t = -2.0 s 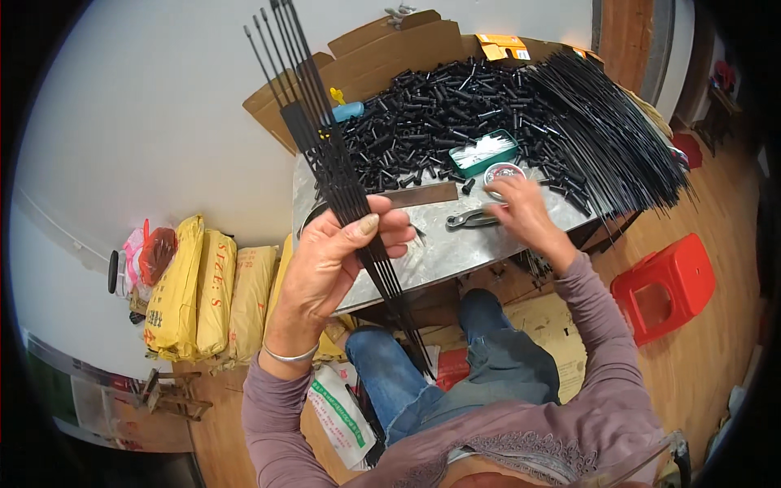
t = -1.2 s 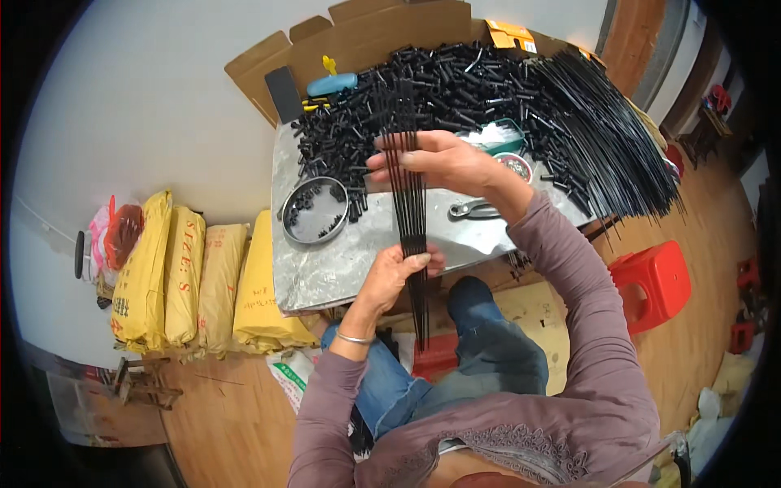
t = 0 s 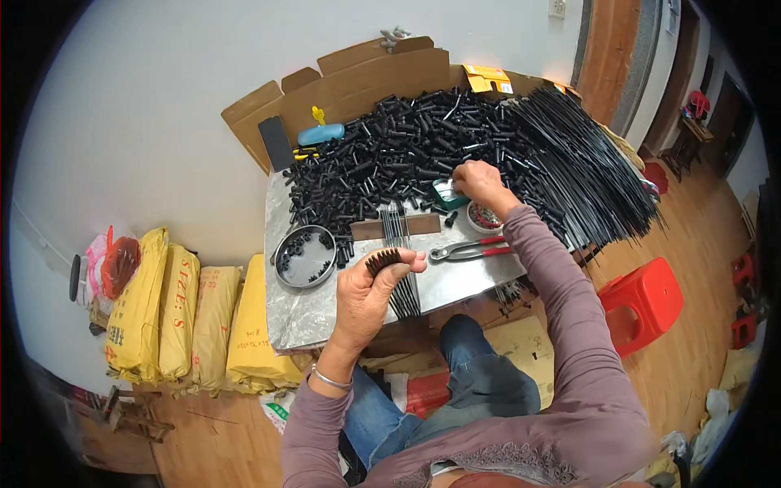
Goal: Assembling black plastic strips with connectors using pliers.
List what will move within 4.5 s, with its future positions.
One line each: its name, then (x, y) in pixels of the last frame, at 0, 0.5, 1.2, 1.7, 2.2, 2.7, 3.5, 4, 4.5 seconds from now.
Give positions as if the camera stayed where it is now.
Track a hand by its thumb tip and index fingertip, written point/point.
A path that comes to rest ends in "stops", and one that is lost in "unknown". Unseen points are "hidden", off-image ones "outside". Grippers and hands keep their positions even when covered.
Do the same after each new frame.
bundle of black umbrella ribs: (394, 267) (395, 263) (397, 263) (396, 263) (403, 262) (406, 265) (404, 261) (403, 266) (407, 279)
thin metal wire: hidden (446, 166) (413, 240) (412, 241) (421, 240) (417, 242) (408, 238) (394, 243) (373, 245)
left hand: (403, 264)/(413, 256) (407, 259)/(418, 252) (406, 256)/(416, 247) (406, 257)/(417, 247) (416, 258)/(426, 251) (422, 261)/(431, 254) (422, 262)/(432, 251) (415, 273)/(420, 252) (434, 309)/(427, 273)
right hand: (458, 181)/(459, 179) (453, 165)/(455, 163) (446, 242)/(427, 237) (447, 243)/(428, 239) (448, 242)/(438, 238) (437, 247)/(431, 240) (433, 237)/(428, 233) (411, 256)/(418, 236) (377, 257)/(383, 243)

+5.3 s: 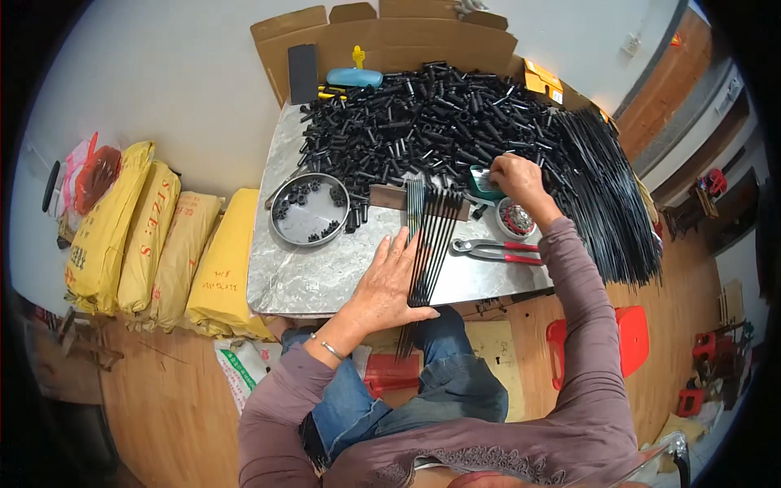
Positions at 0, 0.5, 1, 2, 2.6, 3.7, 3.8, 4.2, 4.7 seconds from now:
bundle of black umbrella ribs: (426, 262) (418, 280) (420, 276) hidden hidden (417, 281) (419, 282) (418, 291) (419, 289)
thin metal wire: (463, 294) (477, 317) (501, 309) hidden hidden (462, 283) (464, 295) (459, 309) (469, 307)
thin metal wire: hidden (429, 188) (424, 186) (421, 184) (429, 181) (468, 156) (492, 172) (503, 179) (422, 191)
right hand: (496, 174)/(498, 172) (449, 186)/(446, 182) (447, 190)/(441, 186) (438, 186)/(436, 183) (446, 180)/(442, 172) (481, 165)/(481, 163) (502, 174)/(502, 172) (512, 174)/(514, 174) (447, 189)/(441, 188)

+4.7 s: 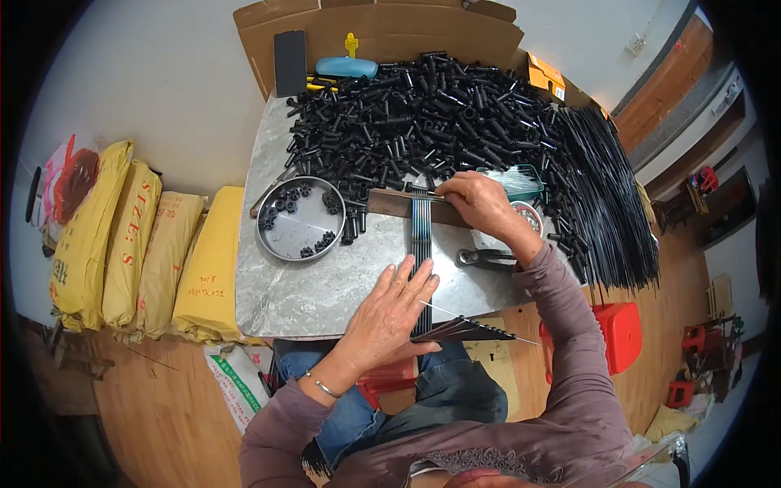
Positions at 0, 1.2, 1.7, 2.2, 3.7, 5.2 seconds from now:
bundle of black umbrella ribs: (423, 305) hidden hidden (425, 306) (425, 293) (415, 403)
thin metal wire: (477, 323) hidden hidden (495, 320) (461, 294) hidden
right hand: (451, 194)/(444, 192) (444, 191)/(438, 188) (441, 188)/(437, 186) (440, 183)/(435, 174) (423, 252)/(403, 239) (431, 414)/(431, 412)

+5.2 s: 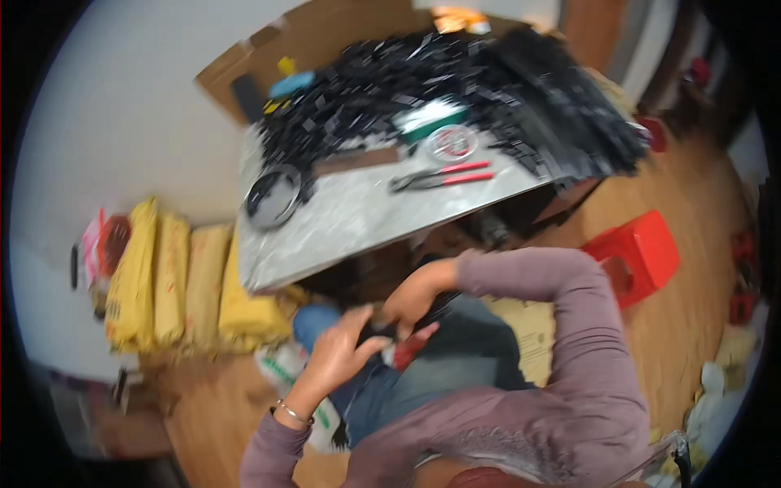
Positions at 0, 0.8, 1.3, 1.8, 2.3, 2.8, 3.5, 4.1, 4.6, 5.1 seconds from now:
bundle of black umbrella ribs: (388, 327) (325, 219) (342, 319) (377, 324) (390, 346) (393, 341) (400, 314) (409, 304) (404, 309) (403, 310)
thin metal wire: hidden hidden hidden hidden (373, 283) (377, 284) (393, 266) (400, 261) (395, 266) (393, 261)
thin metal wire: hidden hidden hidden hidden hidden (382, 290) (397, 271) stops
left hand: (386, 346)/(378, 324) (353, 248)/(360, 257) (332, 301)/(341, 297) (370, 286)/(393, 299) (372, 300)/(374, 281) (378, 304)/(380, 290) (377, 117)/(381, 108) (361, 136)/(355, 133) (373, 143)/(359, 142) (370, 185)/(373, 182)
right hand: (410, 340)/(414, 341) (364, 331)/(359, 320) (406, 372)/(413, 362) (374, 283)/(321, 273) (389, 280)/(393, 271) (382, 339)/(378, 332) (383, 296)/(370, 298) (394, 289)/(379, 291) (389, 293)/(374, 295) (389, 286)/(377, 284)

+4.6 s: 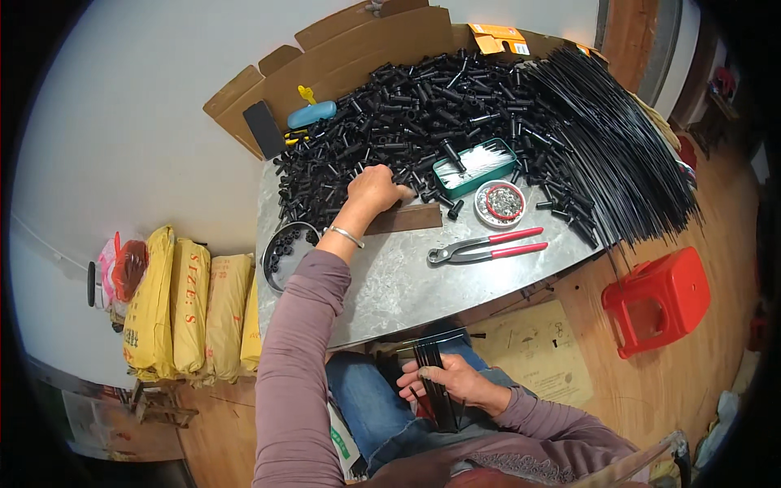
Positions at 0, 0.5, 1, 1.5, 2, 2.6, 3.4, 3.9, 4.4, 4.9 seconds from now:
bundle of black umbrella ribs: (436, 386) (435, 391) (412, 431) (420, 427) (421, 423) stops
thin metal wire: (428, 339) (427, 339) (396, 371) (408, 368) (411, 364) (412, 364) (409, 363) (404, 365) stops
thin metal wire: (432, 345) (431, 345) (394, 379) (407, 378) (408, 374) (409, 372) (407, 372) (401, 375) stops
long black plastic connector: hidden (383, 245) (346, 379) (357, 374) (348, 371) (348, 370) (344, 372) (338, 370) (338, 384) (348, 394)
short black plastic connector: hidden (401, 263) (366, 391) (377, 386) (376, 380) (375, 380) (373, 385) (370, 384) (374, 384) (371, 373)
left hand: (405, 192)/(388, 188) (403, 257)/(407, 249) (353, 373)/(361, 366) (366, 370)/(373, 358) (370, 365)/(369, 355) (369, 363)/(366, 357) (371, 367)/(367, 360) (369, 368)/(367, 365) (367, 377)/(366, 375) (378, 388)/(376, 377)
right hand: (421, 370)/(404, 368) (423, 368)/(409, 360) (392, 402)/(381, 396) (401, 402)/(393, 398) (403, 397)/(393, 394) (403, 396)/(394, 392) (401, 397)/(391, 391) (395, 401)/(387, 389) (393, 401)/(389, 397) (393, 402)/(385, 398)

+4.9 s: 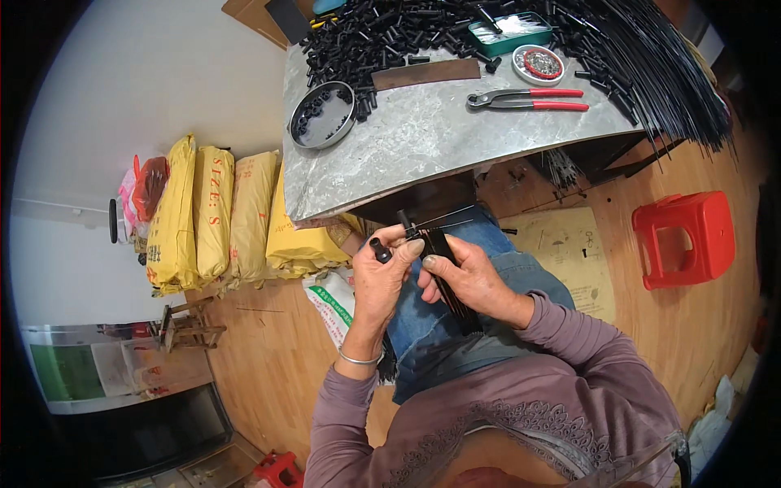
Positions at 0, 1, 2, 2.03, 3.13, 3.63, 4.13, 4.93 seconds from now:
long black plastic connector: (379, 250) (380, 256) (371, 212) (374, 208) (395, 205) stops
left hand: (414, 241)/(411, 231) (409, 244)/(408, 231) (337, 202)/(374, 187) (350, 196)/(381, 182) (411, 207)/(409, 188) (395, 209)/(399, 175) (395, 211)/(402, 184) (419, 244)/(411, 221)
right hand: (430, 258)/(420, 256) (422, 267)/(427, 275) (419, 262)/(413, 231) (418, 264)/(413, 233) (419, 257)/(420, 249) (422, 254)/(424, 250) (423, 253)/(423, 249) (428, 251)/(431, 251)

